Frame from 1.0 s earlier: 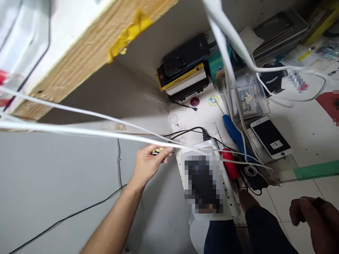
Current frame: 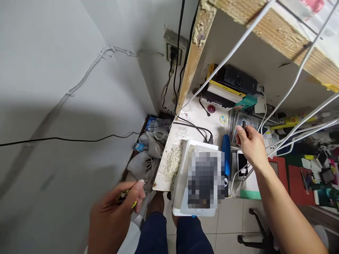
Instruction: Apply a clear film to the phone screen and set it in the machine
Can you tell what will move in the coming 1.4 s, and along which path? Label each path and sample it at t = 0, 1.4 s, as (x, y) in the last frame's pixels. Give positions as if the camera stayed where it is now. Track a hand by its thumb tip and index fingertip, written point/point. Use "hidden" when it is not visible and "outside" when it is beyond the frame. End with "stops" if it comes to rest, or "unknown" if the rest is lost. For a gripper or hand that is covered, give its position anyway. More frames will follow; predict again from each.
small yellow patterned lighter: (127, 198) (137, 192)
left hand: (143, 181)/(141, 194) (153, 178)/(152, 187)

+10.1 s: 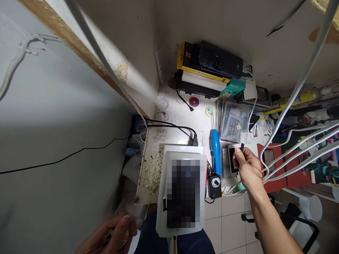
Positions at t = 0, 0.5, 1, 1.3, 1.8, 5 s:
small yellow patterned lighter: hidden hidden (114, 231) (129, 221) (133, 222) hidden
thin black hand tool: (241, 150) (235, 164) (242, 164) (250, 165) (253, 163) (213, 171)
right hand: (235, 147)/(236, 158) (230, 162)/(230, 175) (236, 160)/(235, 173) (243, 161)/(243, 172) (245, 161)/(247, 169) (206, 172)/(209, 185)

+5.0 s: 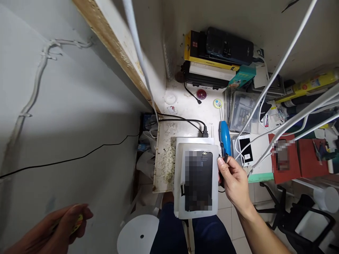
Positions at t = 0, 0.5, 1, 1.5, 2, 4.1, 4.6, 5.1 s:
small yellow patterned lighter: hidden hidden (85, 205) (103, 197) (126, 194) (171, 185) (169, 190) (158, 204)
thin black hand tool: (225, 159) (230, 158) (239, 167) (248, 178) (258, 191) hidden (282, 162) (279, 165)
right hand: (219, 160)/(221, 173) (224, 158)/(225, 171) (232, 167)/(233, 179) (242, 177)/(240, 189) (253, 188)/(248, 198) unknown

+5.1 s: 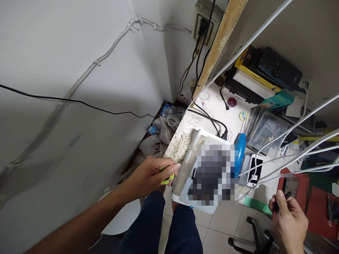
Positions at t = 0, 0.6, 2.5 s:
small yellow patterned lighter: (167, 176) (146, 194) hidden
thin black hand tool: (288, 198) (284, 199) (244, 180)
left hand: (178, 165)/(170, 183) (159, 180)/(152, 201) unknown

